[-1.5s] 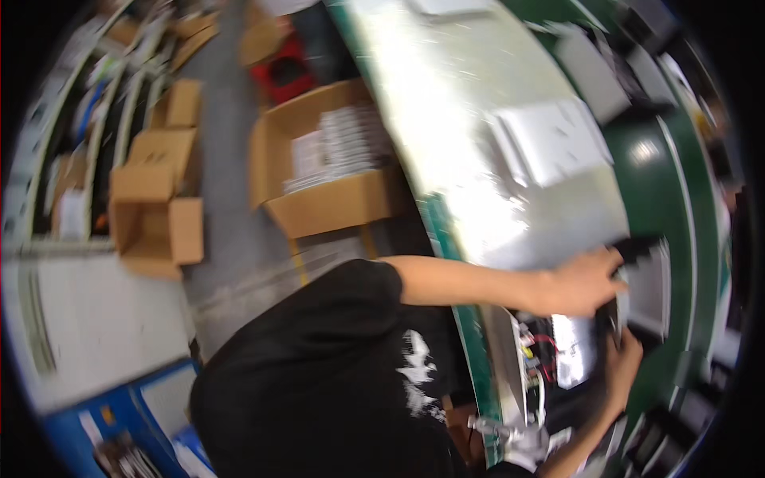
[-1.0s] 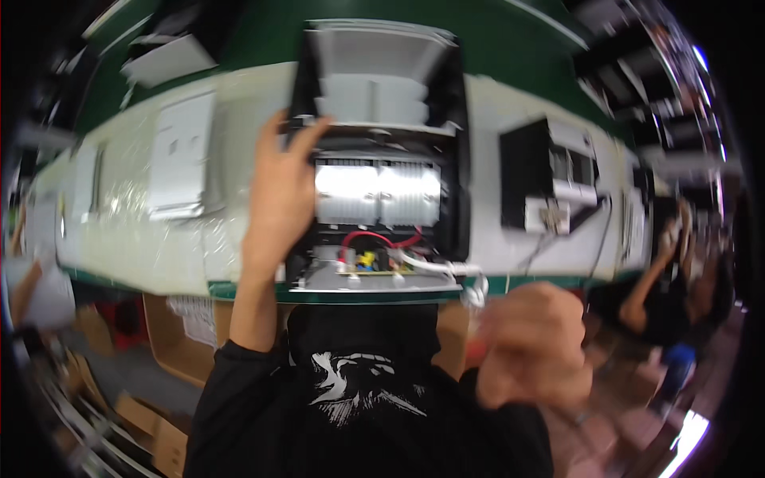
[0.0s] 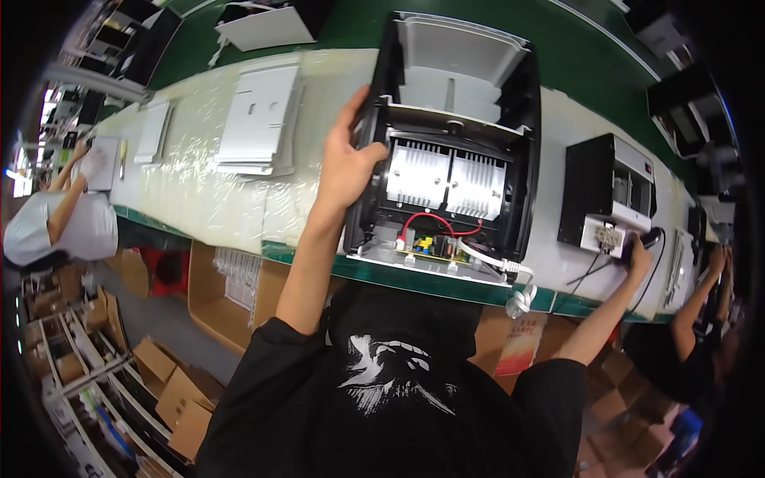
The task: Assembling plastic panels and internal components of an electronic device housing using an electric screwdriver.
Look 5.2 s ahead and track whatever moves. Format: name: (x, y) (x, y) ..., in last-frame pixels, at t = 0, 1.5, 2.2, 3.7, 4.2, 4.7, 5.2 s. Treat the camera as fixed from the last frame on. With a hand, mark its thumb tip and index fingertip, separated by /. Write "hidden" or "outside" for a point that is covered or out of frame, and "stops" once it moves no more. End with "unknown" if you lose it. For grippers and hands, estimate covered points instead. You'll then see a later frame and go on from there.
black and white plastic device housing: (448, 149) (464, 181) (471, 188) (470, 191) (470, 191) (469, 185) (472, 183)
black corded electric screwdriver: (637, 245) (699, 267) (649, 463) (577, 385) (577, 382) (614, 407) (681, 361)
left hand: (379, 149)/(365, 88) (383, 202)/(380, 120) (398, 192)/(397, 116) stops
right hand: (633, 232)/(635, 247) (728, 327)/(713, 270) unknown

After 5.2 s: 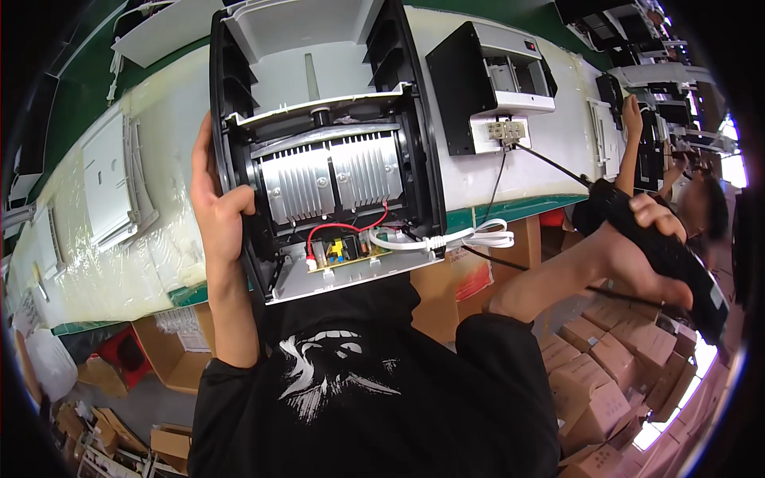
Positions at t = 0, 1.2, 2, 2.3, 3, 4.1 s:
black and white plastic device housing: (325, 141) (319, 147) (289, 155) (293, 151) (274, 160) (327, 145)
black corded electric screwdriver: (651, 249) (676, 364) (361, 397) (343, 381) (249, 369) (656, 249)
left hand: (246, 193)/(216, 113) (261, 181)/(227, 107) (263, 166)/(207, 95) (266, 166)/(223, 107) (267, 180)/(220, 116) (247, 194)/(220, 117)
right hand: (674, 326)/(667, 230) (664, 457)/(687, 414) (333, 414)/(348, 418) (318, 408)/(328, 406) (269, 437)/(230, 366) (679, 331)/(677, 234)

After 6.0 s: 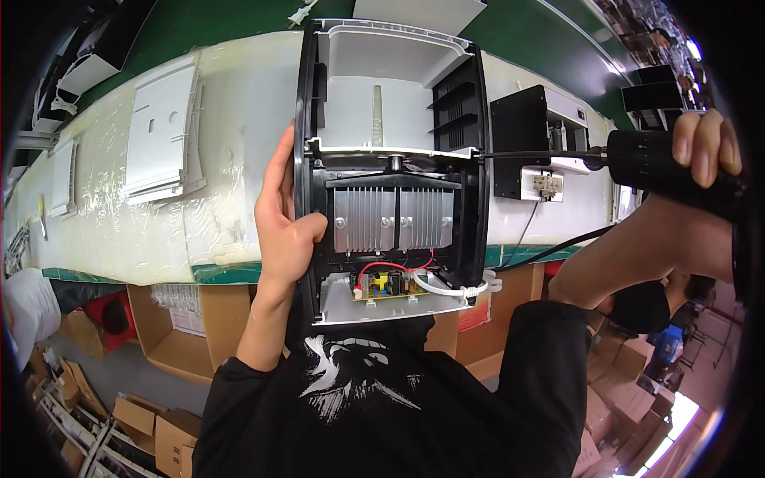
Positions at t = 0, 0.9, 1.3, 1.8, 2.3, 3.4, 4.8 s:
black and white plastic device housing: (392, 179) (386, 190) (383, 194) (382, 196) (380, 195) (378, 192) (392, 190)
black corded electric screwdriver: hidden (604, 166) (591, 174) (576, 179) (567, 176) hidden (687, 246)

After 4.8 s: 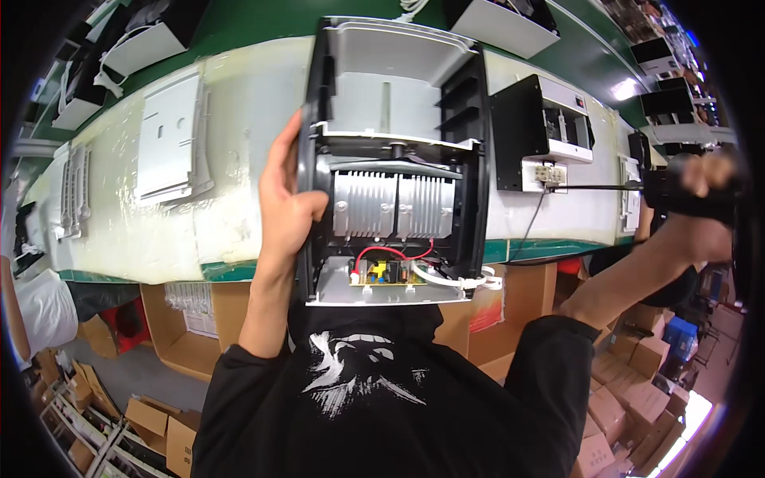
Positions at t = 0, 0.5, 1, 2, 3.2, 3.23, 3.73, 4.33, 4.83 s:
black corded electric screwdriver: (693, 191) (665, 136) outside outside outside outside outside (671, 271) (654, 266)
left hand: (316, 198)/(303, 116) (330, 188)/(320, 103) (327, 191)/(320, 106) (313, 198)/(314, 145) (308, 204)/(299, 149) (308, 204)/(300, 149) (316, 190)/(310, 109) (314, 96)/(384, 75) (432, 87)/(459, 92)

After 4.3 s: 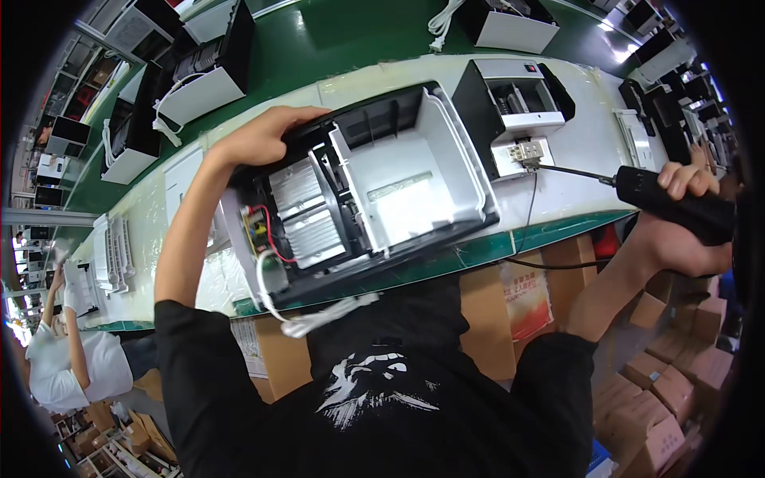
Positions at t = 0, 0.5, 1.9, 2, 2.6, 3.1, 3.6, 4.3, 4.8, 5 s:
black and white plastic device housing: (356, 191) (374, 191) (344, 182) (348, 178) (349, 176) (343, 175) (343, 174) (364, 172) stops
black corded electric screwdriver: (675, 206) (660, 211) (598, 255) (583, 263) (501, 266) (501, 274) (520, 274) (685, 255) (665, 209) (635, 114)
left hand: (283, 149)/(335, 115) (379, 111)/(403, 107) (328, 158)/(349, 152) (303, 196)/(313, 201) (297, 220)/(312, 224) (296, 220)/(312, 224) (295, 217)/(311, 223) (308, 217)/(278, 168) stops
right hand: (733, 255)/(696, 187) (698, 260)/(655, 179) unknown

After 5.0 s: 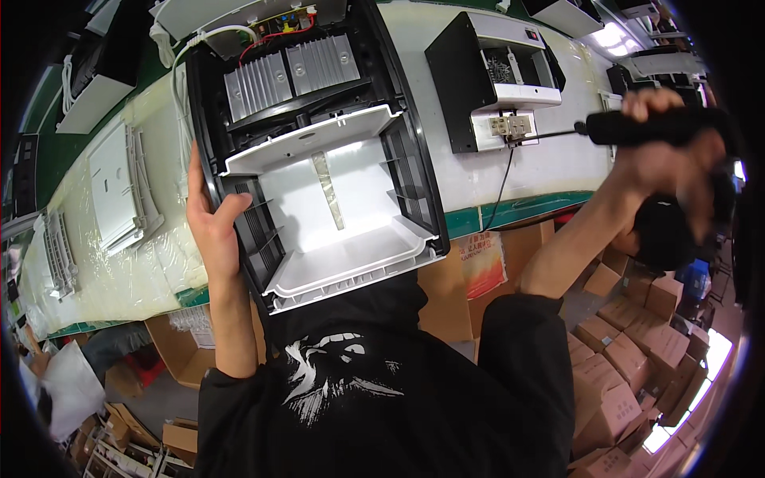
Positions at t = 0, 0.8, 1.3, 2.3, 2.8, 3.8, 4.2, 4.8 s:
black and white plastic device housing: (313, 134) (308, 141) (289, 153) (284, 153) (280, 154) (269, 167) (279, 162) (298, 148)
black corded electric screwdriver: (657, 128) (698, 360) (530, 463) (372, 399) (366, 398) (280, 390) (223, 401) (655, 260)
left hand: (242, 197)/(206, 139) (265, 187)/(216, 130) (264, 186)/(212, 128) (262, 185)/(212, 127) (262, 186)/(212, 128) (266, 184)/(209, 139) (269, 179)/(212, 135) (259, 189)/(214, 125)

